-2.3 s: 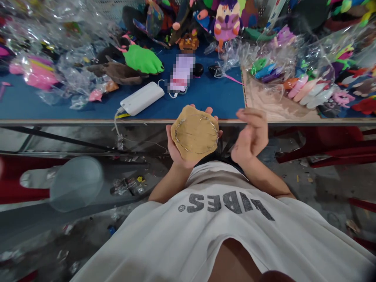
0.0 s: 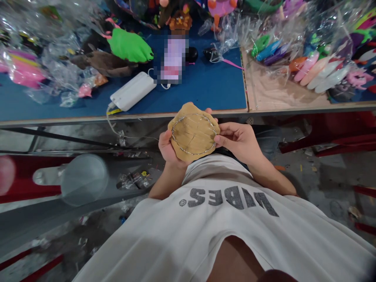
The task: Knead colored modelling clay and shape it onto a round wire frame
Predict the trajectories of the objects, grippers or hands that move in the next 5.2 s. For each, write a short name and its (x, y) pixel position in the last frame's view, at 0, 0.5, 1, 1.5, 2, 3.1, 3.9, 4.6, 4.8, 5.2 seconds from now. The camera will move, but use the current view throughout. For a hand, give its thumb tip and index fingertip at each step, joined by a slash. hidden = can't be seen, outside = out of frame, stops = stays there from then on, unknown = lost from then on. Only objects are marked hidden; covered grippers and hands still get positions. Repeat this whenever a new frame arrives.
tan clay disc with round wire frame: (193, 133) (191, 131) (195, 124) (198, 123) (200, 124) (201, 120) (202, 120) (203, 123) (204, 125) (200, 121)
left hand: (173, 124)/(193, 109) (169, 123)/(187, 108) (180, 127)/(194, 109) (179, 125)/(186, 107) (188, 127)/(195, 109) (185, 116)/(182, 97) (189, 119)/(190, 102) (196, 128)/(189, 107) (197, 128)/(192, 108) (192, 125)/(185, 106)
right hand: (214, 142)/(212, 132) (218, 130)/(215, 125) (217, 136)/(215, 131) (223, 125)/(220, 122) (219, 129)/(219, 127) (215, 145)/(213, 136) (227, 130)/(221, 127) (224, 127)/(220, 125) (224, 125)/(221, 126) (220, 135)/(216, 128)

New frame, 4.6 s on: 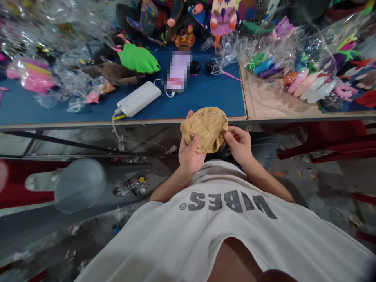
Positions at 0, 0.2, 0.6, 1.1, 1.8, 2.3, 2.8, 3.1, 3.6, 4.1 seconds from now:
tan clay disc with round wire frame: (205, 129) (206, 130) (202, 127) (209, 132) (214, 137) (210, 134) (210, 136) stops
left hand: (199, 133)/(192, 114) (200, 134)/(195, 115) (195, 130)/(189, 113) (197, 135)/(199, 118) (201, 141)/(206, 124) (200, 132)/(199, 119) (202, 138)/(199, 124) (204, 138)/(203, 126) (204, 134)/(206, 124) (204, 137)/(204, 126)
right hand: (224, 133)/(220, 131) (224, 131)/(221, 132) (220, 140)/(217, 134) (225, 132)/(224, 133) (225, 136)/(224, 138) (233, 136)/(225, 137) (225, 136)/(222, 133) (227, 134)/(223, 132) (233, 133)/(225, 135) (227, 137)/(224, 133)

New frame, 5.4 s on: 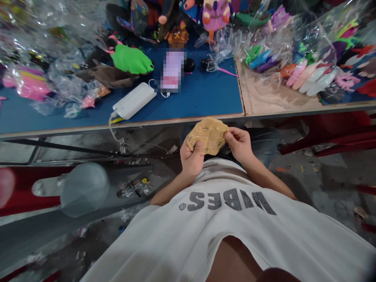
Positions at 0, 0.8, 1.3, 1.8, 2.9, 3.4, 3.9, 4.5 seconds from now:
left hand: (201, 140)/(198, 127) (197, 134)/(202, 129) (198, 138)/(202, 131) (200, 138)/(204, 132) (194, 137)/(196, 128) (193, 137)/(196, 129) (198, 142)/(197, 134) (197, 136)/(194, 125)
right hand: (225, 133)/(222, 134) (230, 124)/(223, 134) (222, 133)/(219, 133) (227, 129)/(222, 130) (225, 133)/(219, 134) (226, 133)/(220, 135) (220, 134)/(218, 134) (224, 134)/(222, 140)

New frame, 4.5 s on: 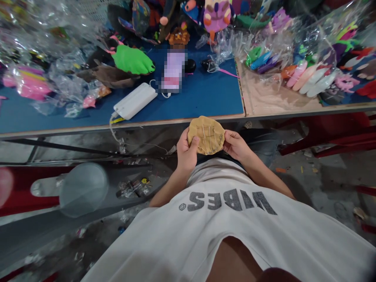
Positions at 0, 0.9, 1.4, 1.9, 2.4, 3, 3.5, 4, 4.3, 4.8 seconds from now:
tan clay disc with round wire frame: (206, 136) (211, 144) (207, 140) (203, 137) (207, 139) (210, 143) (215, 146) (217, 154) (215, 151) (212, 149)
left hand: (198, 137)/(195, 126) (205, 141)/(205, 134) (202, 140)/(200, 131) (197, 137)/(196, 131) (201, 139)/(198, 127) (203, 150)/(198, 137) (211, 149)/(211, 143) (218, 157)/(219, 151) (215, 154)/(214, 150) (210, 143)/(210, 143)
right hand: (225, 134)/(223, 140) (222, 135)/(219, 137) (222, 137)/(217, 135) (224, 136)/(218, 142) (219, 137)/(217, 137) (223, 137)/(220, 137) (223, 145)/(221, 142) (220, 156)/(221, 151) (224, 155)/(221, 146) (223, 145)/(220, 143)

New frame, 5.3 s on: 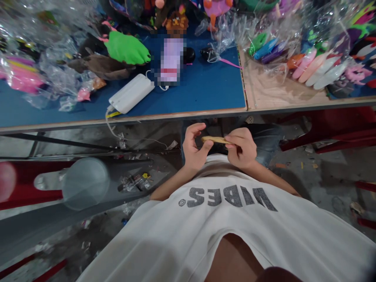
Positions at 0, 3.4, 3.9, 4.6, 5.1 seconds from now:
tan clay disc with round wire frame: (216, 141) (221, 146) (238, 143) (217, 120) (211, 86)
right hand: (227, 145)/(226, 140) (251, 148)/(233, 99) (271, 152)/(268, 93) (218, 104)/(223, 73) (217, 59)/(222, 61)

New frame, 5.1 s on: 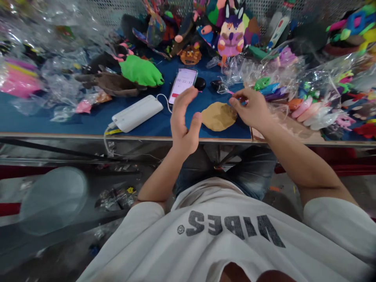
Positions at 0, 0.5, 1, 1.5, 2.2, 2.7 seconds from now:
black clay in clear wrapper: (219, 86) (219, 86) (219, 86) (219, 86) (232, 85) (238, 85)
left hand: (198, 115)/(196, 90) (230, 138)/(225, 125) (232, 140)/(224, 125) (230, 139)/(224, 124) (228, 139)/(227, 121) (229, 139)/(229, 116)
right hand: (229, 98)/(232, 97) (236, 107)/(234, 107) (236, 109)/(232, 110) (223, 95)/(221, 83) (237, 85)/(234, 83) (245, 72)/(243, 76)

